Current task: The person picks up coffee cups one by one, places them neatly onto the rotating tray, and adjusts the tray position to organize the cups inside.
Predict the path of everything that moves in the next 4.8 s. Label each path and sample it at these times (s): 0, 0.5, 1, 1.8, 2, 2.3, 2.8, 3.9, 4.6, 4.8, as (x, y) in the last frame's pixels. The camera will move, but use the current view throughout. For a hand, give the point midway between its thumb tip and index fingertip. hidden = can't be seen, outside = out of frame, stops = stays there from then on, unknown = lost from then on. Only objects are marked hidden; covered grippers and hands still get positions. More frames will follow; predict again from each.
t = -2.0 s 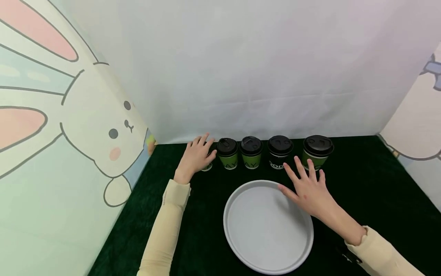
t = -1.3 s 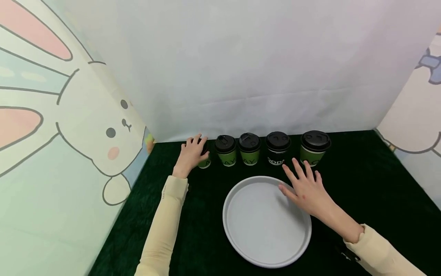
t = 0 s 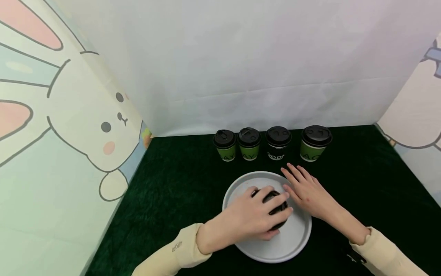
green coffee cup with black lid: (271, 208) (277, 223) (278, 230) (242, 226) stops
left hand: (290, 224) (300, 246) (299, 256) (304, 259) (298, 241) (270, 184) (250, 154) (234, 141) (231, 141) (230, 142)

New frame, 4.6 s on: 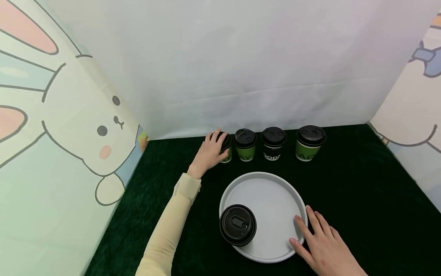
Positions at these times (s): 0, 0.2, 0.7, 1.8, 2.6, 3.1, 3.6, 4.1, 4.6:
green coffee cup with black lid: (222, 146) (221, 148) (217, 148) (261, 179) (277, 207) (279, 222) (282, 232) stops
left hand: (228, 142) (227, 143) (225, 145) (270, 180) (289, 214) (290, 228) (291, 244) (293, 250) (293, 250)
right hand: (294, 235) (295, 231) (300, 203) (288, 184) (294, 188) (293, 188) (292, 189) (290, 189) (288, 187)

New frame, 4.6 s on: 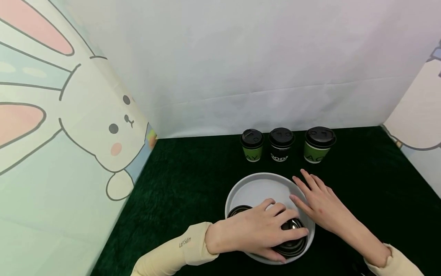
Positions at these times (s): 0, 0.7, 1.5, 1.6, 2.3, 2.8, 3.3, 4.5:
left hand: (299, 252) (302, 254) (254, 163) (250, 163) (236, 174) (234, 171) (244, 141) (255, 138)
right hand: (295, 189) (291, 192) (290, 194) (291, 194) (302, 209) (305, 224) (307, 238) (307, 219)

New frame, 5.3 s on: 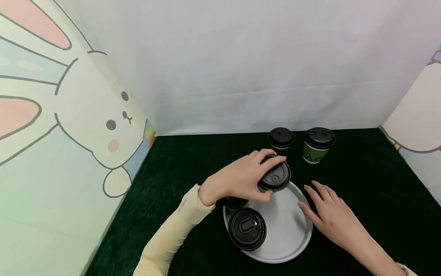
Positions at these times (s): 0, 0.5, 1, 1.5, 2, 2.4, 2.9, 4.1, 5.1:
green coffee cup with black lid: (274, 176) (289, 212) (294, 229) (293, 236) (291, 236) (290, 237) (287, 233) (284, 236) (284, 236)
left hand: (280, 175) (299, 219) (305, 242) (304, 250) (302, 248) (301, 248) (298, 243) (289, 202) (246, 158)
right hand: (305, 198) (307, 201) (307, 199) (306, 199) (305, 200) (305, 201) (304, 202) (298, 200) (290, 194)

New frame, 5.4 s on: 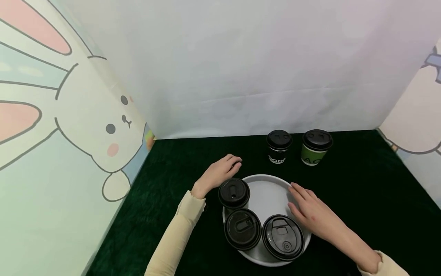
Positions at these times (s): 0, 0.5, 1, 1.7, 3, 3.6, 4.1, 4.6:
black coffee cup with white lettering: (278, 146) (278, 146) (278, 146) (278, 146) (279, 147) (284, 145) (287, 171) (293, 214)
left hand: (241, 164) (232, 159) (232, 159) (243, 145) (287, 141) (291, 141) (293, 171) (302, 226)
right hand: (291, 199) (301, 213) (305, 237) (306, 231) (309, 223) (309, 220) (310, 216) (314, 213)

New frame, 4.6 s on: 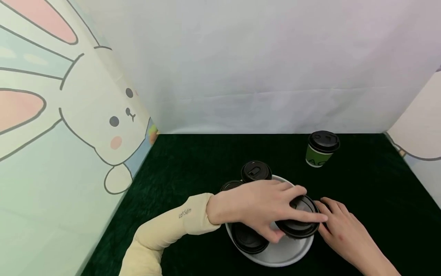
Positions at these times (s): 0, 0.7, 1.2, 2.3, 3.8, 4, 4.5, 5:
black coffee cup with white lettering: (297, 216) (294, 236) (294, 235) (258, 235) stops
left hand: (307, 229) (303, 256) (305, 255) (251, 161) (268, 131) (288, 126) (325, 132) (339, 145)
right hand: (318, 216) (315, 215) (314, 214) (302, 202) (310, 239) (310, 242) (310, 250) (310, 254)

